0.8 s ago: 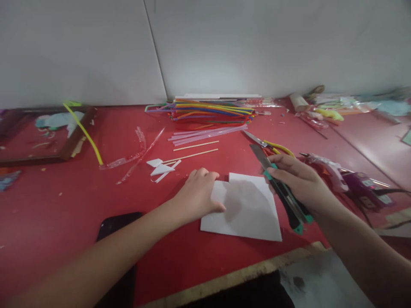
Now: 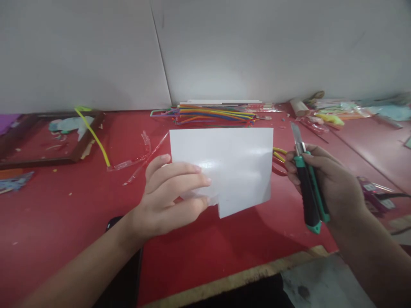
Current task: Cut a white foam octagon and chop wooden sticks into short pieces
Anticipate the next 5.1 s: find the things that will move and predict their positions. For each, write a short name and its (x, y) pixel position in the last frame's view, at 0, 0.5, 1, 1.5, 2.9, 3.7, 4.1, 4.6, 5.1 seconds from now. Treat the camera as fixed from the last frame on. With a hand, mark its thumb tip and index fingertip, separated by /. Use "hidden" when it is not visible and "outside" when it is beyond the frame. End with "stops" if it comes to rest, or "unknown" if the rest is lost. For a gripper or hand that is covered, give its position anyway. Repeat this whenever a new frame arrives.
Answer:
white foam sheet: (223, 168) (230, 171) (225, 228) (218, 216) (222, 202) stops
green and black utility knife: (309, 184) (322, 184) (257, 214) (248, 213) (245, 212) (241, 205) (231, 202) (219, 188) (229, 199)
left hand: (195, 190)/(199, 206) (206, 180)/(205, 171) (210, 199)/(209, 190) (202, 188)/(203, 184) (217, 206)/(208, 185) (211, 210)/(216, 191) (215, 210)/(215, 190) (214, 209)/(215, 191) (217, 210)/(216, 190)
right hand: (297, 156)/(294, 154) (315, 155)/(309, 152) (245, 208)/(231, 193) (236, 209)/(221, 188) (242, 212)/(220, 192) (237, 204)/(218, 185) (237, 205)/(218, 190) (236, 210)/(217, 187) (238, 204)/(217, 187)

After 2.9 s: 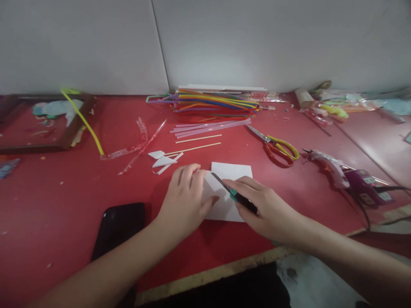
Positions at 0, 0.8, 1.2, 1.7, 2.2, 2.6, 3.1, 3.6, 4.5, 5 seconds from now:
green and black utility knife: (245, 203) (242, 196) (231, 193) (219, 179) (229, 190) (228, 189) (229, 189) (230, 190) (233, 191) (220, 178)
left hand: (217, 197)/(208, 175) (210, 201)/(216, 182) stops
right hand: (242, 203)/(220, 182) (237, 195)/(218, 176) (238, 196)/(218, 181) (236, 201)/(217, 178) (238, 195)/(217, 177) (236, 194)/(217, 177) (236, 193)/(215, 177) (236, 193)/(215, 178) (237, 194)/(210, 182) (238, 198)/(212, 186)

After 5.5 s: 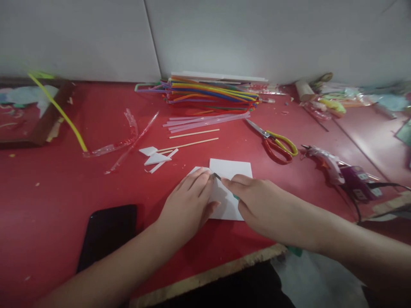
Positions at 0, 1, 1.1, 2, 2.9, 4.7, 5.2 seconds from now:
green and black utility knife: (228, 184) (250, 198) (258, 197) (242, 212) (237, 206) (226, 193) (228, 194)
left hand: (214, 200)/(214, 178) (214, 199)/(213, 180) (212, 197)/(212, 180) (212, 221)/(211, 190) (223, 225)/(213, 190) (223, 227)/(213, 189) (220, 225)/(212, 189)

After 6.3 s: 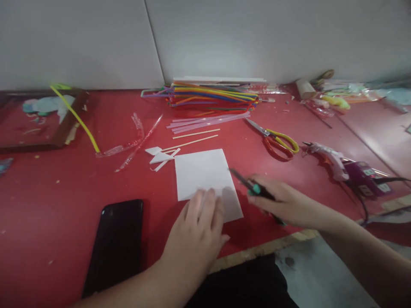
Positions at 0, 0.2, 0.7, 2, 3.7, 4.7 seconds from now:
white foam sheet: (205, 183) (205, 181) (205, 181) (205, 181) (205, 181) (201, 190)
green and black utility knife: (261, 192) (251, 198) (225, 188) (221, 188) (231, 193) (262, 198)
left hand: (220, 229)/(219, 200) (225, 231)/(223, 201) (221, 214)/(221, 198) (224, 213)/(221, 193) (227, 216)/(222, 194) (228, 226)/(228, 202)
right hand: (252, 194)/(244, 187) (249, 202)/(232, 189) (253, 204)/(228, 192) (253, 207)/(225, 192) (267, 213)/(237, 199) (270, 200)/(242, 186)

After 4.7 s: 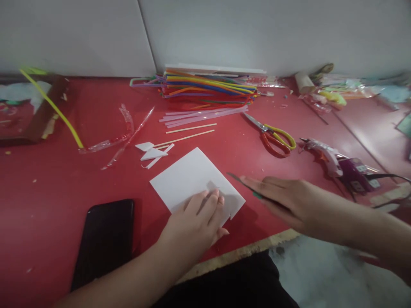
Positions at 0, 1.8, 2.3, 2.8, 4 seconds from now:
green and black utility knife: (260, 196) hidden (248, 200) (222, 190) (227, 194)
left hand: (225, 224)/(225, 200) (220, 215)/(223, 193) (219, 213)/(222, 193) (222, 217)/(222, 193) (218, 219)/(222, 194)

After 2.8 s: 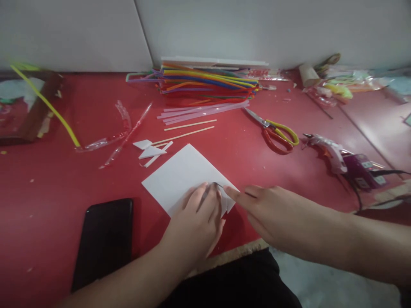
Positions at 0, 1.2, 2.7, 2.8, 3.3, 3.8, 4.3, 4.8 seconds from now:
white foam sheet: (189, 185) (189, 185) (189, 185) (189, 185) (189, 185) (189, 185) (193, 210) (188, 222)
green and black utility knife: (222, 188) (227, 192) (228, 192) (228, 192) (228, 191) (232, 194) (261, 184) (257, 192)
left hand: (222, 216)/(221, 192) (218, 218)/(222, 192) (221, 217)/(221, 193) (221, 217)/(221, 193) (224, 218)/(223, 193) (221, 218)/(222, 192) (222, 233)/(222, 195) (226, 224)/(211, 185)
right hand: (258, 216)/(228, 198) (267, 227)/(236, 208) (258, 216)/(231, 197) (258, 217)/(232, 199) (262, 221)/(235, 207) (267, 216)/(236, 204) (276, 190)/(238, 190) unknown

